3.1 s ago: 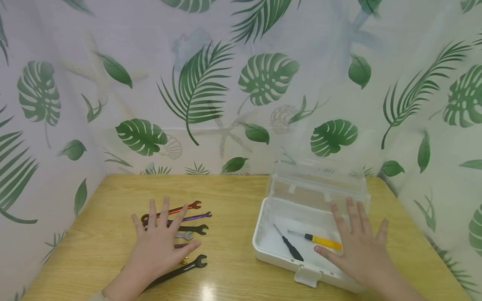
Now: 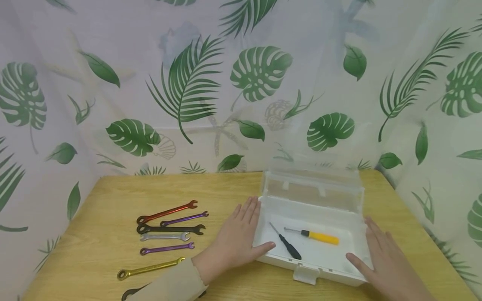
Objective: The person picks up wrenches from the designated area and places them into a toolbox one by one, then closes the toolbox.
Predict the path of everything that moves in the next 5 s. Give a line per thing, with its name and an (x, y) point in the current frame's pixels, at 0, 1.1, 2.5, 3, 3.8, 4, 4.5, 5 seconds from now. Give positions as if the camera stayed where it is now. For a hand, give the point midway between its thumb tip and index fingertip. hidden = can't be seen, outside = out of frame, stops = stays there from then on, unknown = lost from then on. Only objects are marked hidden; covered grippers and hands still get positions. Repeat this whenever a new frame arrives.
white toolbox with clear lid: (310, 228) (292, 225) (281, 225) stops
left hand: (273, 216) (259, 225) (246, 227) (237, 217) (215, 200) (210, 198) (197, 198) (190, 198)
right hand: (354, 233) (336, 224) (324, 221) stops

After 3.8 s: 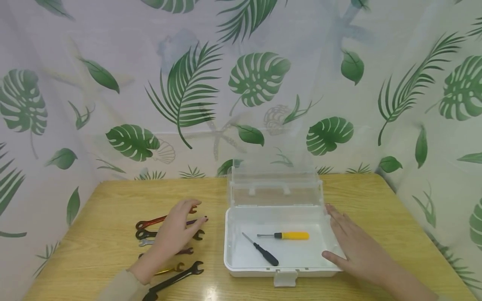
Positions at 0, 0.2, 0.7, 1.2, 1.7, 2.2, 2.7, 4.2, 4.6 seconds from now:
red wrench: (160, 219) (160, 219) (160, 219) (160, 219) (160, 219) (177, 213) stops
left hand: (214, 204) (209, 202) (196, 202) (190, 203) (187, 206) (185, 209) stops

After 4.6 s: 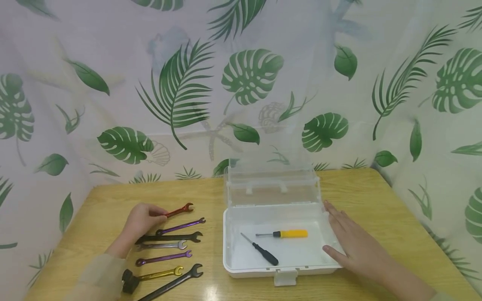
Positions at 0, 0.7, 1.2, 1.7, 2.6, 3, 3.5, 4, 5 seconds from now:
red wrench: (170, 214) (171, 206) (184, 202) (203, 201) (242, 203) (256, 205) (270, 204) (276, 211) (275, 214)
left hand: (180, 211) (183, 204) (194, 200) (211, 199) (246, 200) (259, 199) (272, 198) (277, 205) (276, 207)

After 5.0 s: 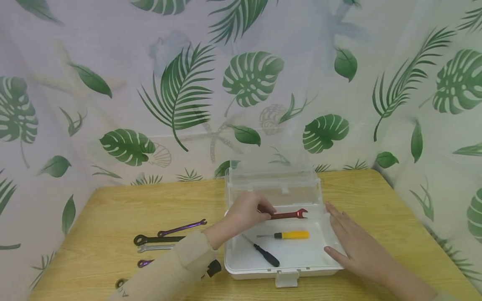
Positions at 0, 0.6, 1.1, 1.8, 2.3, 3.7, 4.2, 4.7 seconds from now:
left hand: (277, 209) (268, 206) (255, 200) (226, 195) (212, 199) (200, 213) (202, 217) (203, 220)

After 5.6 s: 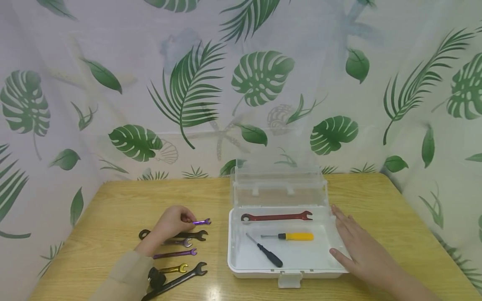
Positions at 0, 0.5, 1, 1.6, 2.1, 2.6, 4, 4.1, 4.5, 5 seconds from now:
small purple wrench: (195, 223) (195, 219) (198, 210) (207, 204) (217, 200) (236, 199) (277, 209) stops
left hand: (207, 218) (205, 215) (208, 207) (216, 202) (226, 198) (243, 196) (279, 203) stops

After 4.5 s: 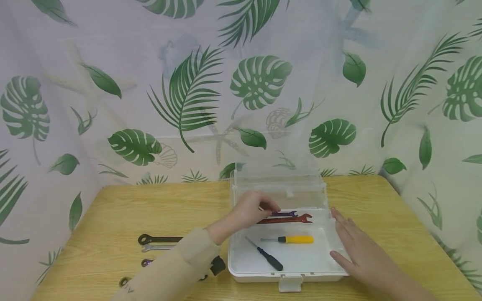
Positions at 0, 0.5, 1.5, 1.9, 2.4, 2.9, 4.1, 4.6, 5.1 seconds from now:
left hand: (279, 206) (281, 206) (269, 205) (262, 207) (247, 206) (232, 203) (195, 215) (192, 220) (191, 227)

